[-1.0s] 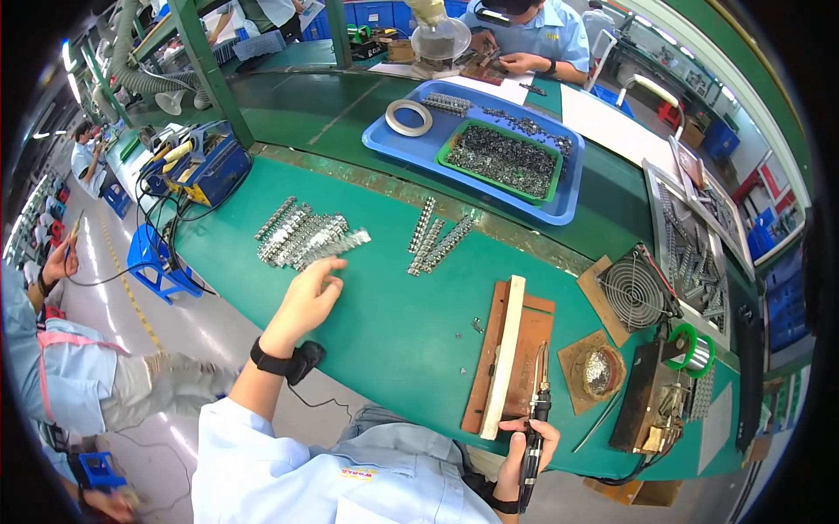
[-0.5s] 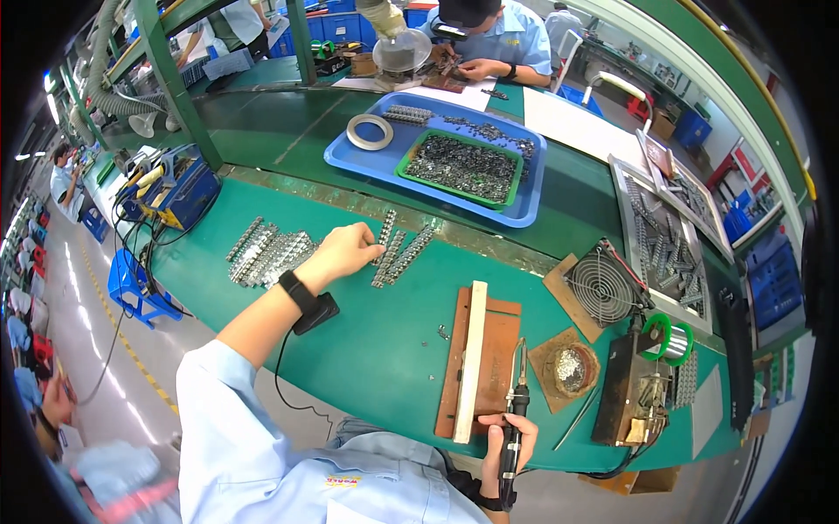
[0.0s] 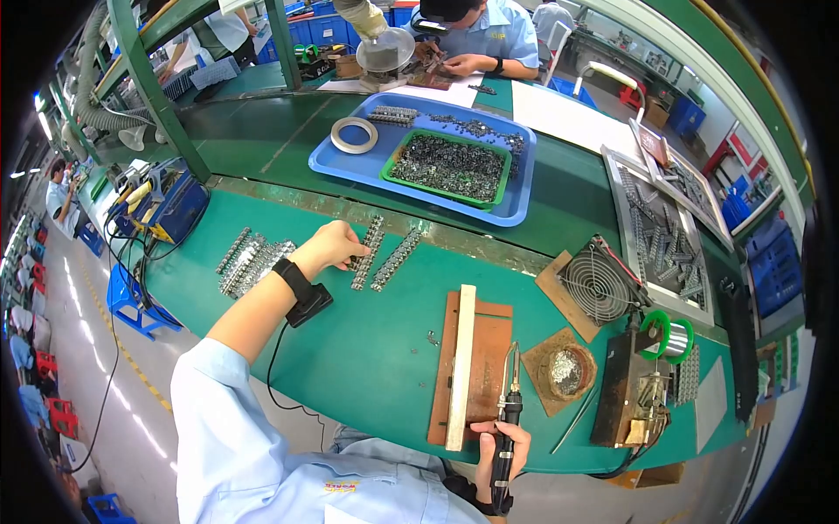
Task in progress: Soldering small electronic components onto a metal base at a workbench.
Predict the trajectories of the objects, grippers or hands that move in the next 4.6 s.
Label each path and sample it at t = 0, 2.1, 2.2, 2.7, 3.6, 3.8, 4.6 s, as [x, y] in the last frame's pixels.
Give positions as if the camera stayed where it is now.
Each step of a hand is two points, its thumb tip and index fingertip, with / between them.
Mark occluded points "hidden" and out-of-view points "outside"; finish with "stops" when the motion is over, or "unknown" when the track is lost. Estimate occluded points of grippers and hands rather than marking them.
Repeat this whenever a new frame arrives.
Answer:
metal base strip: [368, 241] [451, 384] stops
left hand: [368, 252]/[353, 249] [447, 382]/[445, 363] [447, 383]/[445, 363] [450, 370]/[440, 372] [451, 372]/[446, 375] [453, 372]/[448, 374] [462, 360]/[452, 372]

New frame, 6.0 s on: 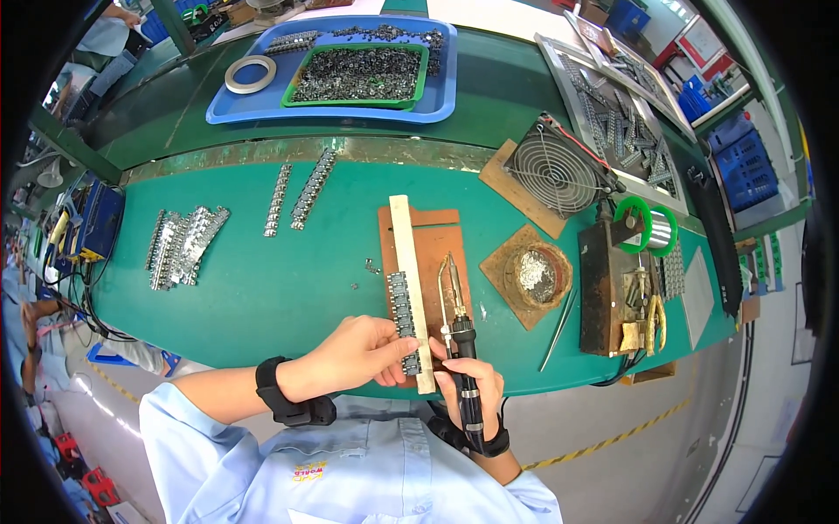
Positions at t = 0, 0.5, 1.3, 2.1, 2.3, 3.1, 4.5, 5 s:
tiny black electronic component: hidden hidden [377, 272] [389, 283] stops
left hand: [418, 342]/[400, 364] [363, 289]/[352, 292] [369, 273]/[368, 267] [388, 290]/[386, 286] [382, 285]/[381, 283] [383, 289]/[386, 292] [386, 289]/[392, 300] [387, 290]/[393, 299]
right hand: [436, 372]/[451, 362] [447, 368]/[461, 358] [448, 371]/[463, 360] [449, 377]/[466, 364] [448, 379]/[466, 364] [449, 380]/[467, 362] [454, 387]/[474, 352] [456, 388]/[474, 349]

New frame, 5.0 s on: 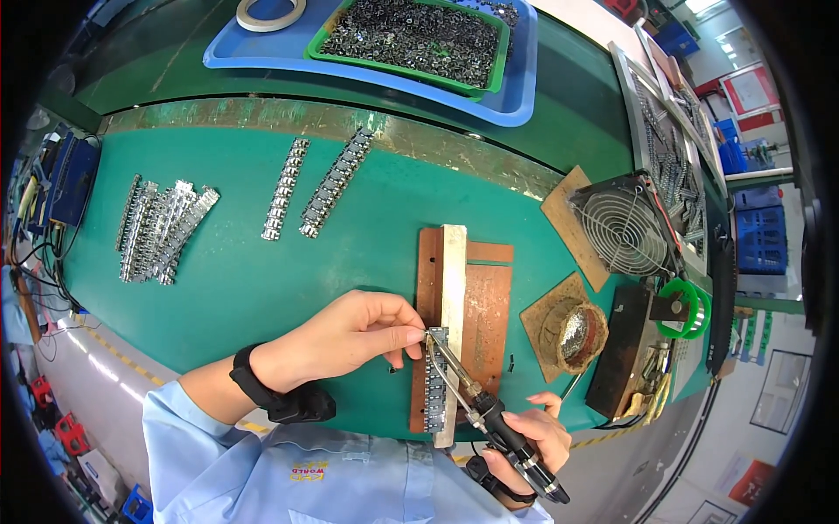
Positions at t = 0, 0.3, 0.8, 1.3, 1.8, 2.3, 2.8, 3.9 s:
black soldering iron: [496, 423] [498, 426] [495, 425] [527, 425] [543, 418] [526, 424] [521, 426] [508, 432]
tiny black electronic component: hidden hidden hidden hidden [390, 304] [394, 312] [416, 339] [420, 344]
left hand: [419, 334]/[421, 340] [420, 334]/[422, 340] [420, 333]/[422, 341] [419, 334]/[418, 341] [378, 307]/[380, 293] [387, 322]/[391, 309] [400, 341]/[407, 333] [412, 347]/[408, 341]
right hand: [478, 448]/[507, 418] [482, 454]/[511, 423] [475, 451]/[504, 424] [492, 452]/[539, 430] [532, 447]/[552, 421] [509, 454]/[540, 428] [499, 456]/[537, 430] [482, 463]/[523, 437]

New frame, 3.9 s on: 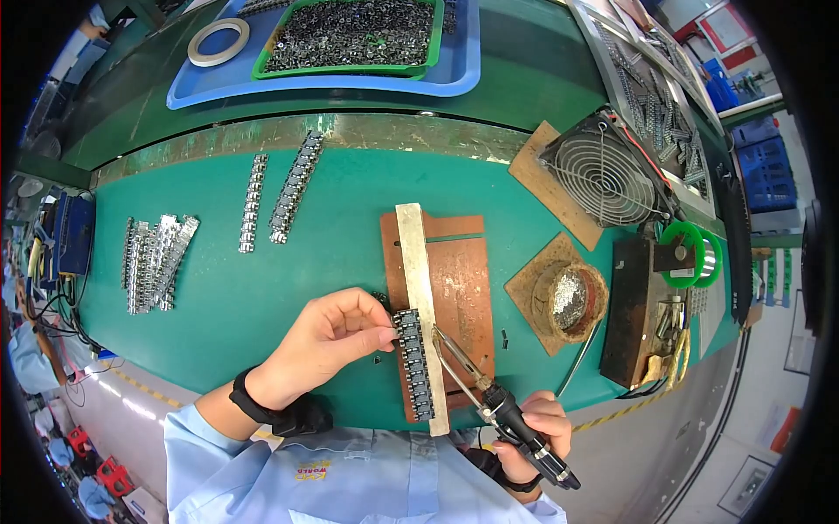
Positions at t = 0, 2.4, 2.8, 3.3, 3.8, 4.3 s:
black soldering iron: [507, 414] [483, 416] [524, 396] [515, 385] stops
left hand: [389, 335]/[385, 329] [391, 333]/[387, 326] [388, 328]/[387, 323] [342, 315]/[338, 308] [375, 348]/[370, 339] [383, 344]/[383, 331]
right hand: [482, 449]/[526, 418] [466, 446]/[506, 421] [501, 420]/[537, 404] [494, 404]/[530, 390] [489, 403]/[525, 390] [484, 402]/[525, 391]

